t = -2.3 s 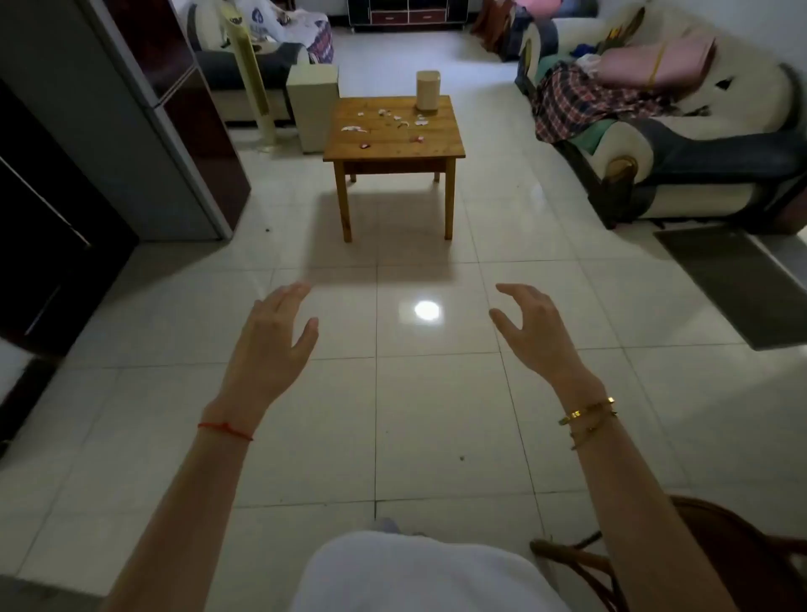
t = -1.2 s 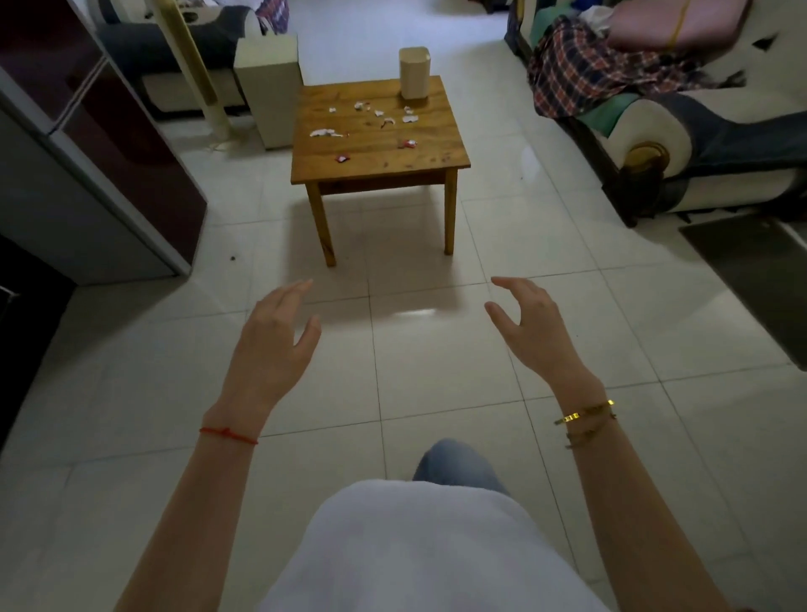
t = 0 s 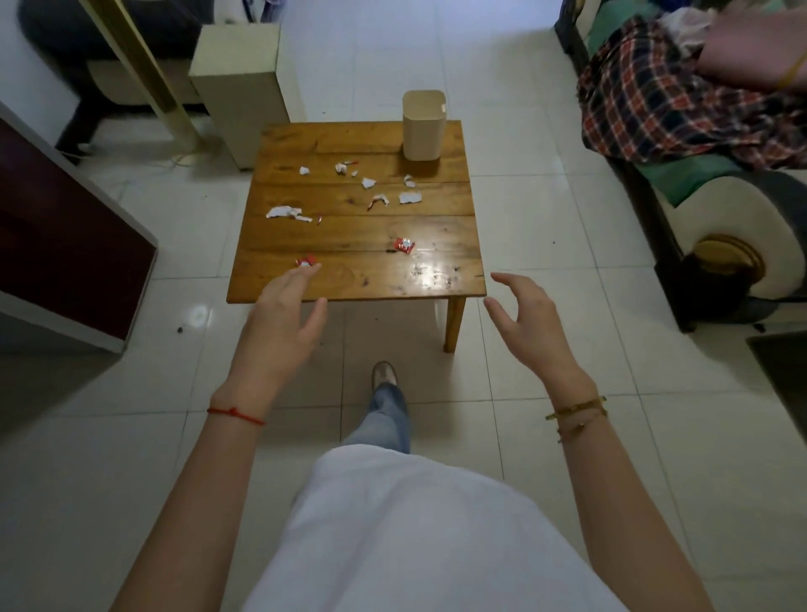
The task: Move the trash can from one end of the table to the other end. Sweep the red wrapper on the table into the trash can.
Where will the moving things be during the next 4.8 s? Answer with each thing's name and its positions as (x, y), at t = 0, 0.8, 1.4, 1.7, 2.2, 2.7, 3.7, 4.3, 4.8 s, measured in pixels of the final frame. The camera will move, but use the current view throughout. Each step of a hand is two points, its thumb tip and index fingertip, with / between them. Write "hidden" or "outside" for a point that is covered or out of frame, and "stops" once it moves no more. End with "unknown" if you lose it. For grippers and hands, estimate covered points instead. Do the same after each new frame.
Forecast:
small beige trash can: (424, 125) (424, 125) (424, 125) (423, 124) (404, 139) (364, 214) (380, 318) (375, 334) (364, 328)
red candy wrapper: (402, 245) (402, 245) (402, 245) (402, 245) (402, 245) (402, 245) (402, 244) (392, 264) (369, 336)
left hand: (323, 300)/(317, 264) (372, 102)/(367, 88) (411, 103)/(397, 106) (409, 120)/(407, 123) (384, 129)/(386, 133) (337, 202)/(342, 211) (351, 321)/(352, 316) (353, 336)/(351, 335) (345, 327)/(340, 329)
right hand: (488, 299)/(494, 276) (462, 124)/(467, 116) (463, 121)/(466, 117) (457, 137)/(458, 134) (451, 156)/(452, 154) (419, 204)/(421, 198) (395, 258)/(396, 244) (391, 277)/(390, 263) (370, 292)/(364, 289)

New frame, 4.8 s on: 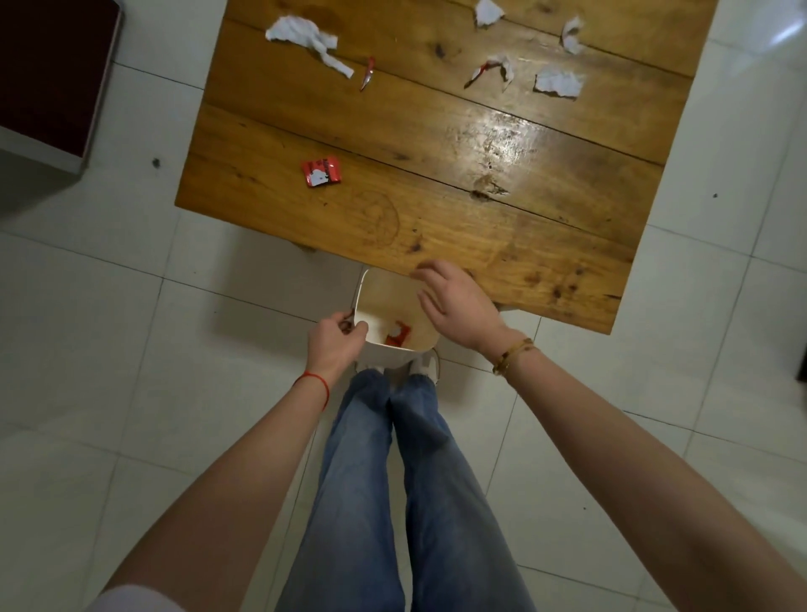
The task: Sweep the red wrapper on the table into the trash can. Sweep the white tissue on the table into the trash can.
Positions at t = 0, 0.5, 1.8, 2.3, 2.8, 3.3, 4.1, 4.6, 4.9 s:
small beige trash can: (395, 317) (342, 294) (394, 374) (654, 484) outside outside outside outside outside
red candy wrapper: (398, 334) (337, 297) (367, 375) (619, 488) outside outside outside outside outside
red candy wrapper: (322, 173) (310, 167) (374, 370) (677, 514) outside outside outside outside outside
left hand: (362, 324)/(356, 313) (305, 300)/(304, 292) (340, 369)/(340, 333) (651, 492)/(622, 436) outside outside outside outside outside
right hand: (421, 291)/(414, 274) (321, 201)/(319, 159) (472, 429)/(498, 395) outside outside outside outside outside outside

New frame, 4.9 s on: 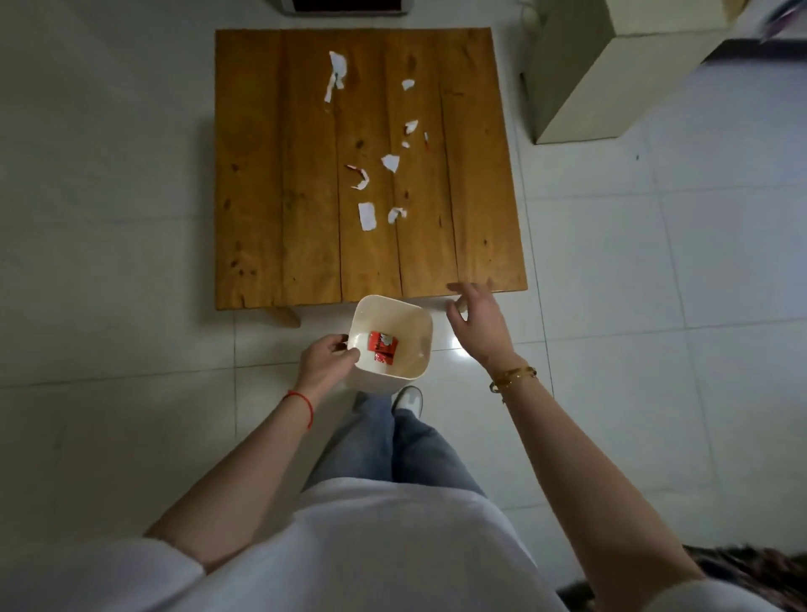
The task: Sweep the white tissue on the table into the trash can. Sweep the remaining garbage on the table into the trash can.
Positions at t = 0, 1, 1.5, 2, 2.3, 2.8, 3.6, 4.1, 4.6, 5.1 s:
small beige trash can: (390, 341) (372, 331) (376, 322) (378, 322) (379, 322) (383, 319) (384, 320) (384, 319) (375, 330) (384, 323)
red candy wrapper: (383, 356) (366, 333) hidden hidden hidden hidden hidden hidden hidden hidden
red candy wrapper: (382, 342) (366, 324) hidden hidden hidden hidden hidden hidden hidden hidden
small curled tissue scrap: (397, 215) (381, 225) hidden hidden hidden hidden hidden hidden hidden hidden
rectangular white tissue piece: (367, 216) (367, 216) (367, 216) (367, 276) hidden hidden hidden hidden hidden hidden
triangular white tissue piece: (391, 163) (391, 163) (391, 163) (391, 163) (391, 163) (391, 163) (391, 163) (375, 181) hidden hidden
left hand: (357, 353)/(357, 339) (348, 343)/(346, 331) (354, 330)/(352, 322) (357, 330)/(355, 320) (356, 331)/(355, 322) (360, 328)/(358, 320) (362, 326)/(358, 318) (362, 326)/(358, 318) (359, 344)/(356, 336) (352, 341)/(351, 327)
right hand: (449, 302)/(449, 288) (378, 254)/(374, 227) (377, 270)/(362, 243) (376, 297)/(363, 277) (384, 280)/(368, 260) (355, 191)/(353, 161) (382, 267)/(367, 251) (379, 199)/(377, 178) (385, 329)/(376, 316) (432, 317)/(430, 299)

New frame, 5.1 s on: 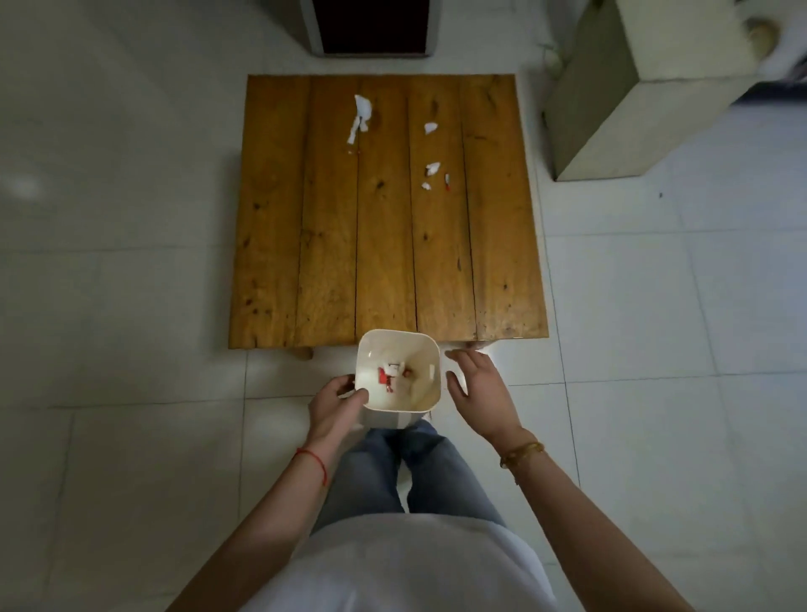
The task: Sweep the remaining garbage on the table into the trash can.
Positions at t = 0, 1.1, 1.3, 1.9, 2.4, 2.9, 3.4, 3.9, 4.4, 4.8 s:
small beige trash can: (397, 376) (718, 355) (790, 328) (778, 158) (712, 51) (624, 54) (587, 105) (551, 153) (543, 167) (542, 168)
left hand: (364, 396)/(363, 379) (682, 345)/(672, 331) (744, 321)/(752, 313) (740, 163)/(744, 158) (689, 61)/(680, 59) (634, 74)/(615, 87) (606, 121)/(590, 132) (568, 166)/(553, 178) (556, 176)/(543, 190) (558, 183)/(543, 195)
right hand: (449, 372)/(447, 353) outside outside outside (776, 1)/(755, 7) outside (531, 45)/(513, 52) (452, 123)/(429, 123) (555, 149)/(538, 165) (452, 161)/(428, 166)

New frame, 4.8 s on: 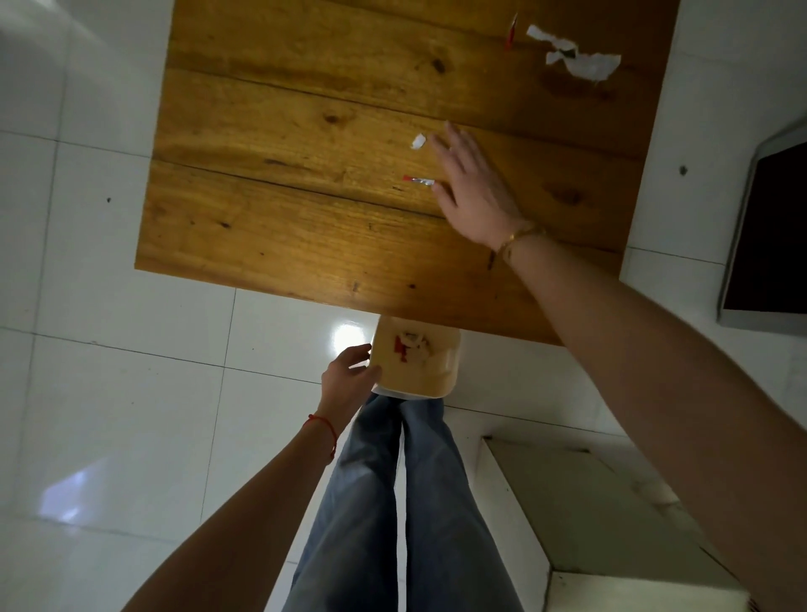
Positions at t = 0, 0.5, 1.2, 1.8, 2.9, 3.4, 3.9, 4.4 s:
small beige trash can: (415, 357) (410, 354) (419, 388) (443, 464) outside outside outside outside
left hand: (376, 370)/(372, 348) (372, 369)/(368, 348) (377, 416)/(373, 389) (362, 499)/(370, 439) outside outside outside outside
right hand: (438, 183)/(436, 137) (410, 286)/(395, 250) (458, 376)/(454, 337) (561, 490)/(564, 441) outside outside outside outside

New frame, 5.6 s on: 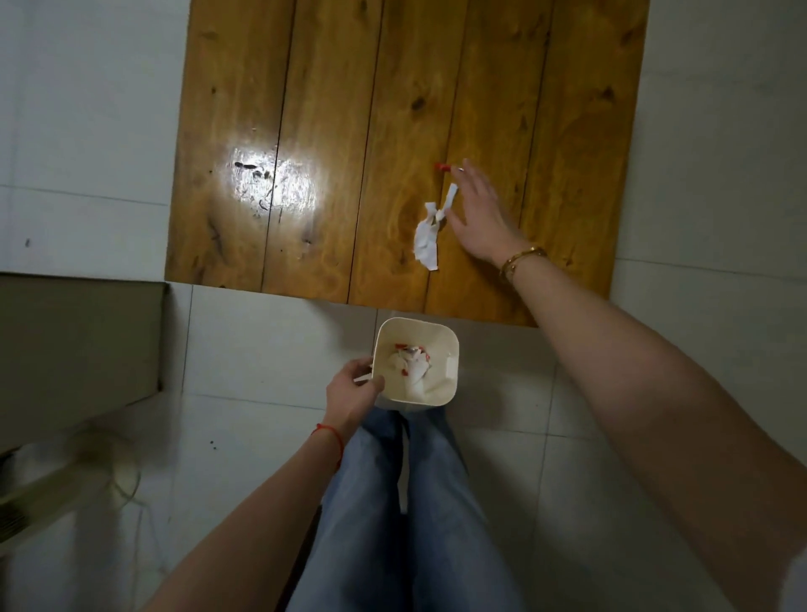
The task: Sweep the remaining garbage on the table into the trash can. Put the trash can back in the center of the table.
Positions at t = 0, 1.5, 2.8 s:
small beige trash can: (415, 363) (424, 372) (414, 33)
long torn white tissue: (430, 231) (430, 377) (421, 65)
left hand: (379, 384)/(376, 365) (382, 406)/(371, 381) (360, 53)/(357, 39)
right hand: (449, 206)/(457, 166) (472, 378)/(476, 358) (468, 49)/(467, 43)

